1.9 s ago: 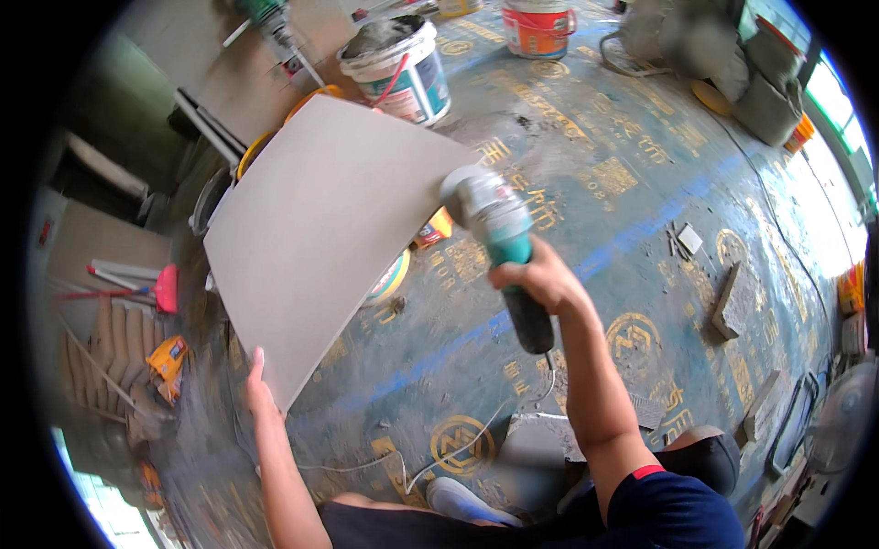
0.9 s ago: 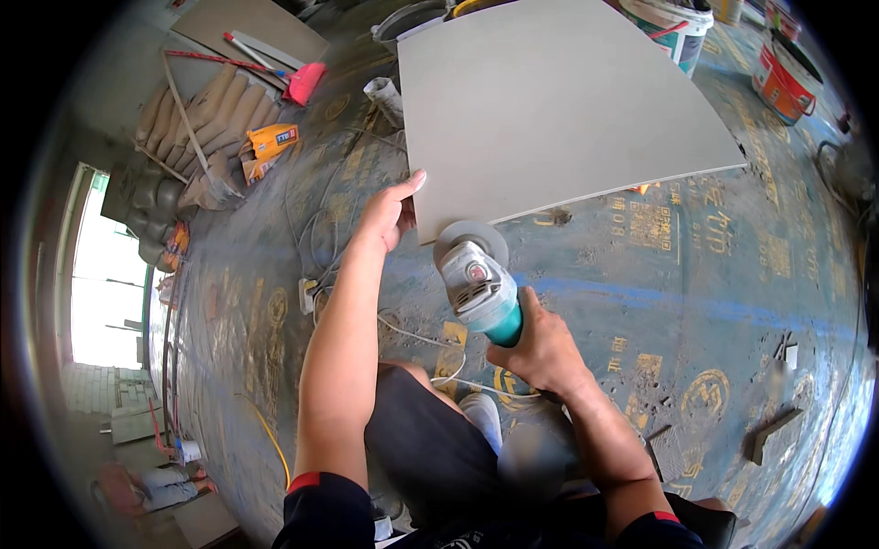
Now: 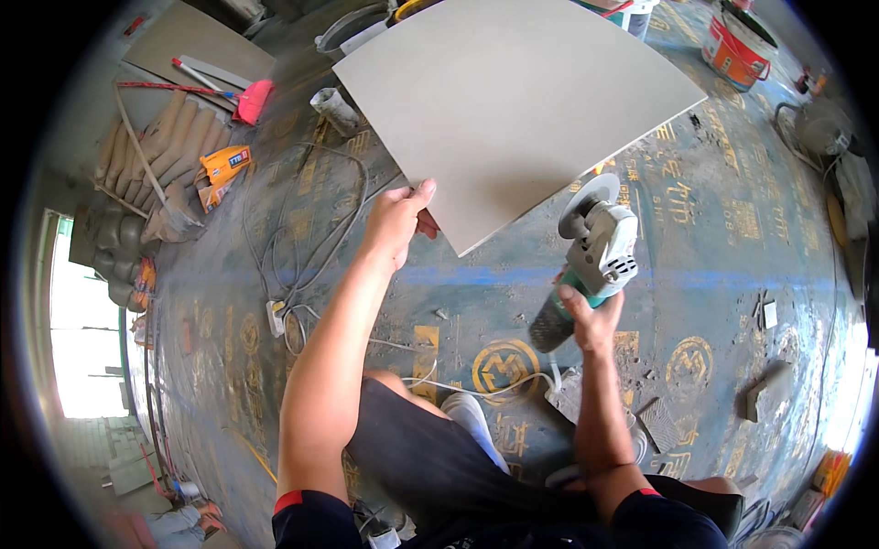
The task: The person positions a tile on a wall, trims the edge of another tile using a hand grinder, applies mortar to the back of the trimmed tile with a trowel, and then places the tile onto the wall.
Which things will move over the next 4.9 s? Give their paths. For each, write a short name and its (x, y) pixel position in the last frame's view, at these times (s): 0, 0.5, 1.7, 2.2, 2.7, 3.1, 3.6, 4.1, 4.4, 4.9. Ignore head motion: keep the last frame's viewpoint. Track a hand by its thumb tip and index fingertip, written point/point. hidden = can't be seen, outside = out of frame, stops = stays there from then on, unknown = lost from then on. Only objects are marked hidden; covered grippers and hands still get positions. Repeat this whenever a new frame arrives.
large grey ceramic tile: (508, 99) (508, 106) hidden (493, 118) (493, 118) (494, 116) (492, 117) (494, 119) (490, 119) (499, 102)
teal angle grinder: (584, 274) (488, 292) (496, 285) (503, 281) (492, 287) (494, 284) (497, 286) (499, 282) (492, 285) (507, 270)
right hand: (563, 290)/(578, 260) (459, 311)/(477, 288) (470, 302)/(485, 280) (474, 303)/(498, 275) (473, 307)/(497, 272) (479, 303)/(501, 273) (476, 308)/(500, 274) (474, 307)/(497, 275) (471, 309)/(497, 276) (488, 294)/(513, 258)

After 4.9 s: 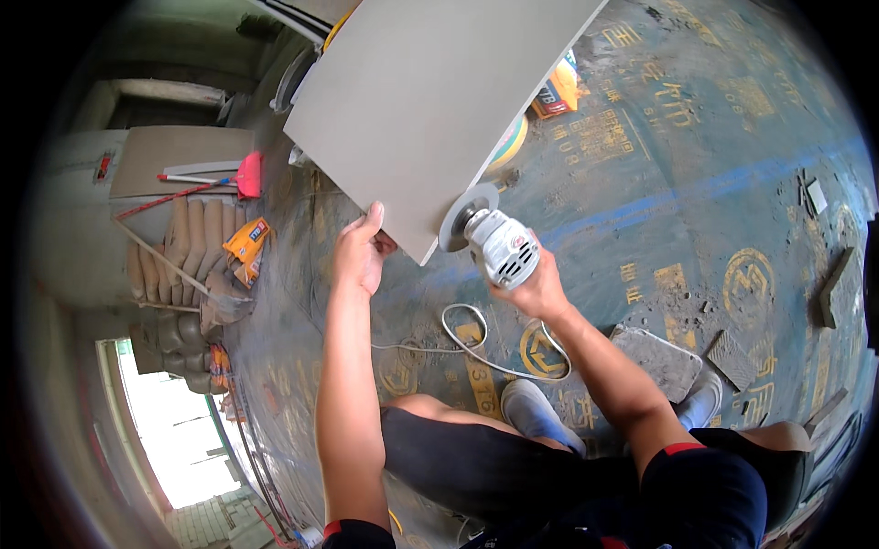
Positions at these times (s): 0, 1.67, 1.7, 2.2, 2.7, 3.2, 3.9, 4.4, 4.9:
large grey ceramic tile: (419, 96) (435, 60) (436, 60) (435, 61) (420, 69) (429, 84) stops
teal angle grinder: (503, 253) (628, 64) (630, 61) (634, 55) (599, 191) (578, 263) (553, 275) (495, 299) (411, 297)
left hand: (375, 204)/(393, 206) (360, 217)/(377, 216) (360, 217)/(376, 216) (359, 220)/(376, 216) (355, 233)/(373, 236) (555, 341)/(535, 309) (543, 344)/(530, 313) (529, 312)/(515, 297) (437, 305)/(416, 309)
right hand: (492, 283)/(505, 238) (610, 76)/(604, 66) (611, 72)/(606, 63) (616, 63)/(609, 55) (594, 189)/(575, 179) (594, 241)/(575, 237) (585, 256)/(564, 247) (523, 303)/(523, 300) (539, 309)/(540, 311)

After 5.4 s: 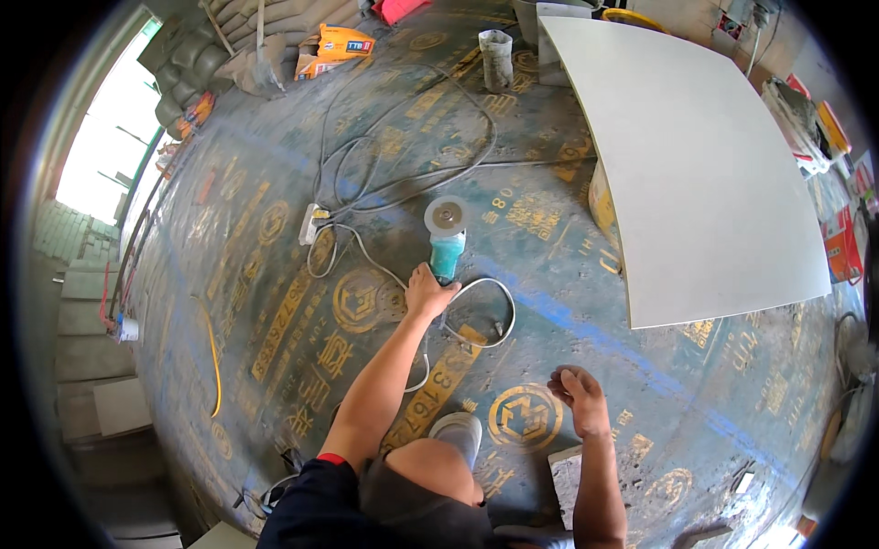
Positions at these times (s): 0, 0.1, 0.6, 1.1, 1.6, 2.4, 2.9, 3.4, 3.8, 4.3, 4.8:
large grey ceramic tile: (700, 172) (700, 172) (700, 172) (700, 172) (700, 172) (700, 172) (700, 172) (700, 172) (680, 167) (807, 178) hidden
left hand: (458, 285)/(429, 270) (455, 286)/(426, 270) (454, 285)/(427, 259) (552, 355)/(552, 339) (579, 364)/(578, 354) (362, 497)/(358, 499) (405, 526)/(397, 520) (474, 262)/(444, 289) (523, 116)/(501, 150) (607, 6)/(605, 55) unknown
right hand: (567, 373)/(558, 372) (576, 373)/(567, 372) (597, 372)/(587, 370) (822, 318)/(792, 300) (803, 283)/(795, 271) outside outside (850, 395)/(840, 414) (768, 204)/(763, 235) (853, 329)/(833, 334) unknown

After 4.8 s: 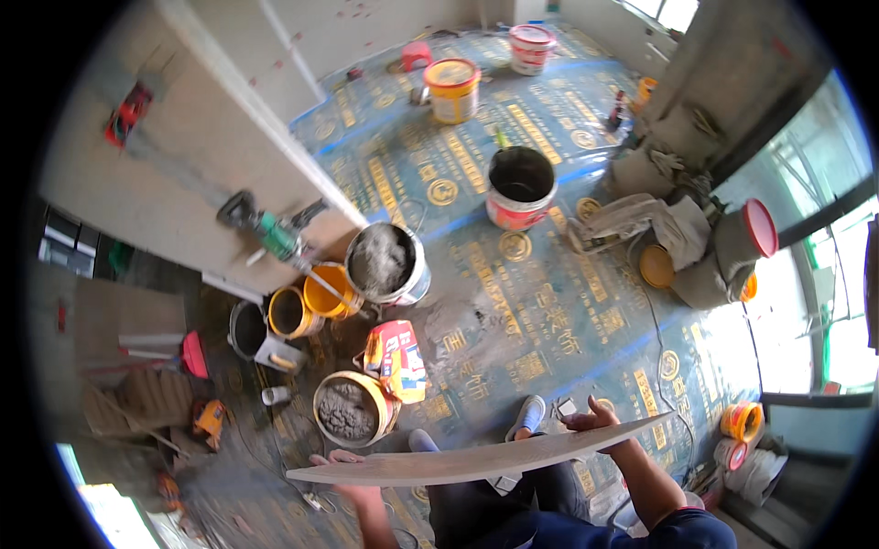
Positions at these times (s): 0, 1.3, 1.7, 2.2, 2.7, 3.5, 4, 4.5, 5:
large grey ceramic tile: (474, 461) (675, 143) (647, 103) (580, 31) outside (536, 23) (531, 57) (517, 29) (517, 29)
left hand: (322, 461)/(331, 448) (625, 63)/(617, 63) (598, 45)/(592, 50) (522, 13)/(522, 22) outside (496, 44)/(495, 50) (516, 52)/(505, 51) (589, 106)/(588, 116) (584, 109)/(584, 120)
right hand: (594, 395)/(570, 421) (719, 298)/(697, 303) (712, 252)/(694, 257) (648, 119)/(640, 120) (611, 31)/(612, 41) (573, 36)/(583, 43) (578, 62)/(586, 68) (535, 63)/(529, 65) (482, 148)/(493, 154)

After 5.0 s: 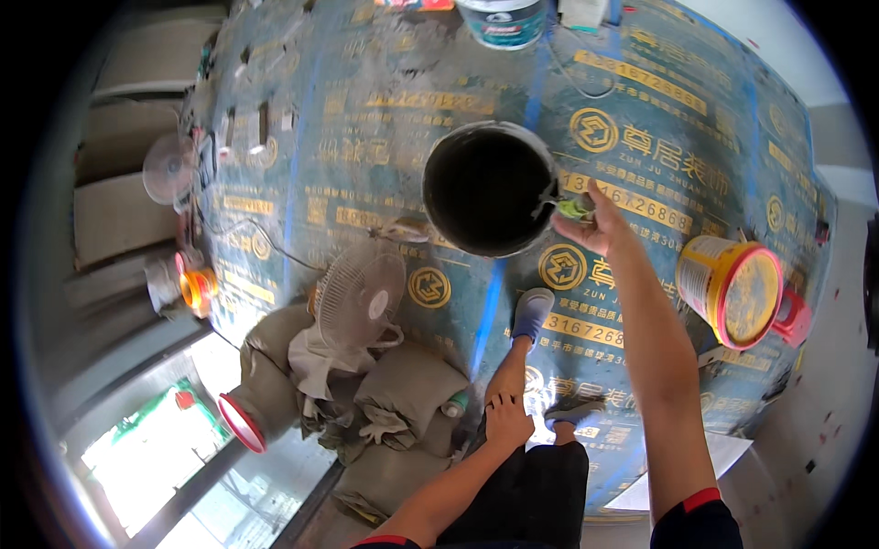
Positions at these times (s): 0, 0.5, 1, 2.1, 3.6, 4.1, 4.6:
large grey ceramic tile: (714, 460) (714, 460) (714, 460) (674, 444) (669, 409) (674, 426) (674, 426)
green-handled steel trowel: (556, 205) (530, 229) (620, 393) (614, 445) (621, 482) (600, 513) (608, 509)
left hand: (526, 415)/(514, 397) (517, 417)/(505, 402) (501, 404)/(492, 384) (704, 391)/(695, 367) (709, 385)/(702, 369) (692, 442)/(713, 433) (669, 456)/(701, 445)
right hand: (588, 183)/(575, 205) (594, 296)/(577, 284) (587, 426)/(584, 429) (594, 447)/(590, 444) (611, 469)/(608, 461) (585, 518)/(588, 507) (603, 505)/(602, 498)

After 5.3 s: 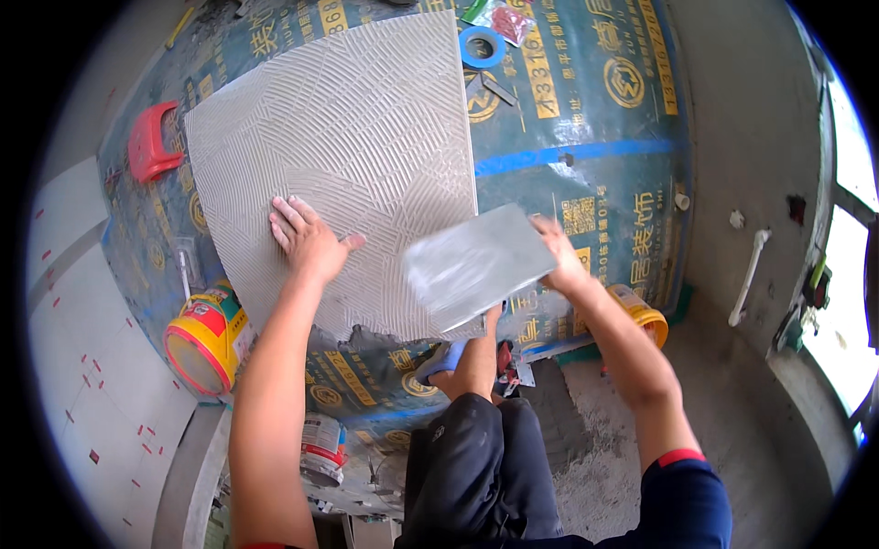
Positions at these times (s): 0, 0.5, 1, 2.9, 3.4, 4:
green-handled steel trowel: (483, 264) (446, 243) (527, 206) outside hidden hidden
right hand: (520, 256)/(512, 244) (476, 194)/(465, 185) (515, 224)/(516, 209) outside unknown

